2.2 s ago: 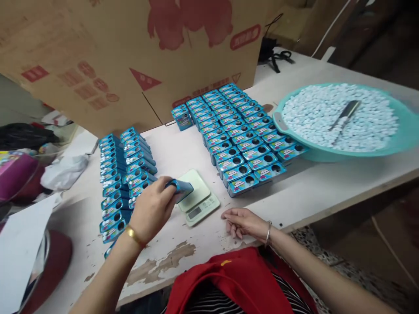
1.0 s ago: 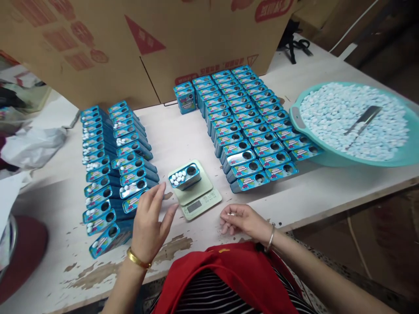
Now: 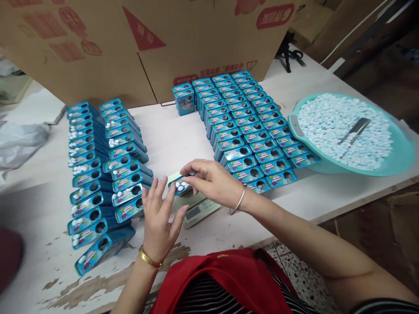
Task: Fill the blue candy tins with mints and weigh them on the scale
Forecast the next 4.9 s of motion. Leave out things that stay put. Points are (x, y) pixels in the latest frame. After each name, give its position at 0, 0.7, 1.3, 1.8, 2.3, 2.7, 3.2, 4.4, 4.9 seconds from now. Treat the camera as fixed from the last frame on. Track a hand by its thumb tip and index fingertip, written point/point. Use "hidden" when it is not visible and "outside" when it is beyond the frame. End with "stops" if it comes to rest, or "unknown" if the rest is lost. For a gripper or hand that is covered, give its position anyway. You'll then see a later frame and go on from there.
right hand: (184, 179)/(182, 179) (323, 110)/(331, 102) (350, 114)/(351, 119) (263, 135)/(260, 136) (192, 177)/(187, 177) (194, 166)/(187, 168) (225, 167)/(223, 164) (321, 108)/(321, 105) (329, 133)/(336, 130)

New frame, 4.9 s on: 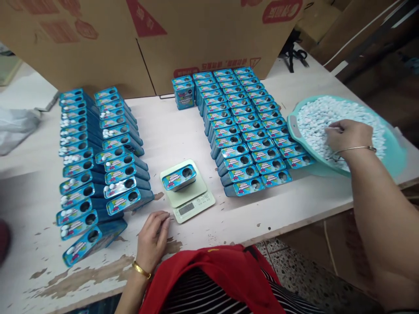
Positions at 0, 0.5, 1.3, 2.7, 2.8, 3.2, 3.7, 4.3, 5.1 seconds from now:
right hand: (325, 136)/(333, 133) (295, 119)/(291, 119) (185, 174)/(178, 176) (229, 135)/(226, 129) (285, 112)/(284, 104) (314, 137)/(316, 134) (275, 127)/(276, 123) (185, 166)/(182, 166) (194, 165)/(194, 164)

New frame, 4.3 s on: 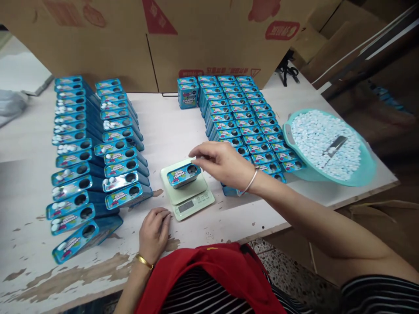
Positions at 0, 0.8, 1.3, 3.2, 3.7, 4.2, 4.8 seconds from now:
blue candy tin: (126, 196) (126, 196) (126, 196) (126, 196) (140, 184) (186, 168) (182, 173)
left hand: (169, 218)/(172, 215) (169, 218)/(172, 214) (169, 217)/(172, 214) (153, 161)/(149, 151) (142, 197)/(139, 194) (192, 176)/(189, 158) (157, 228)/(156, 221)
right hand: (194, 161)/(190, 161) (204, 160)/(202, 159) (199, 157)/(190, 150) unknown

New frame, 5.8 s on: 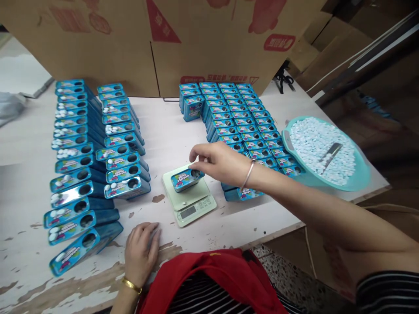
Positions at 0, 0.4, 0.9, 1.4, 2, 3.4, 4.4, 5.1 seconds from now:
left hand: (158, 233)/(158, 225) (159, 232)/(159, 224) (159, 231)/(159, 224) (159, 231)/(159, 224) (159, 231)/(159, 224) (181, 182)/(180, 176) (166, 207)/(168, 202) (175, 190)/(172, 179)
right hand: (190, 166)/(192, 166) (222, 171)/(218, 168) (190, 168)/(185, 166) (182, 161)/(183, 166) (214, 175)/(210, 185) (226, 223)/(219, 226) (208, 175)/(203, 170) (226, 222)/(220, 223)

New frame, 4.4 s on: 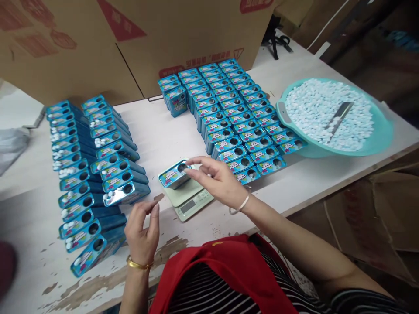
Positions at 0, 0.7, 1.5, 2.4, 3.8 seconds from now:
blue candy tin: (175, 175) (175, 175) (174, 101) (178, 105) (178, 105)
blue candy tin: (123, 194) (123, 194) hidden (138, 193) (176, 177)
left hand: (158, 208)/(159, 203) (162, 192)/(157, 182) (175, 104)/(172, 95) (144, 199)/(140, 199) (164, 222)/(163, 215)
right hand: (185, 173)/(184, 168) (219, 214)/(217, 215) (215, 205)/(214, 214) (217, 223)/(218, 226) (176, 173)/(180, 175)

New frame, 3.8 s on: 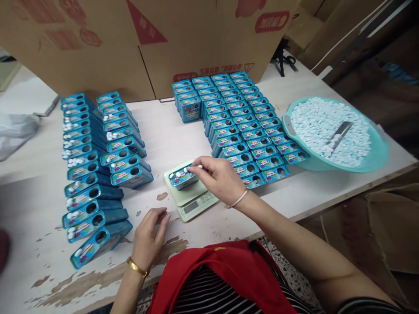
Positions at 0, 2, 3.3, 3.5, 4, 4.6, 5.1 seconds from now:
left hand: (168, 218)/(168, 211) (163, 234)/(160, 216) (167, 233)/(161, 219) (166, 233)/(161, 219) (166, 233)/(162, 219) (167, 231)/(163, 217) (193, 177)/(186, 161)
right hand: (189, 169)/(191, 172) (271, 121)/(270, 120) (197, 155)/(198, 156) (196, 163)/(189, 163) (189, 168)/(179, 166) (220, 213)/(218, 210) (232, 214)/(228, 214)

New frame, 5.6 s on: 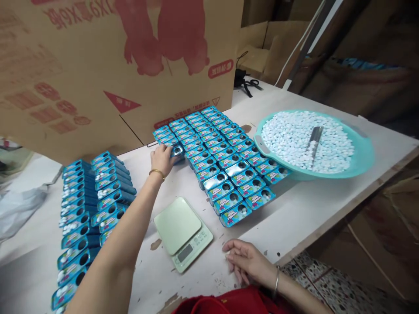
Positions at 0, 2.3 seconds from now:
left hand: (176, 157)/(173, 148) (161, 283)/(157, 276)

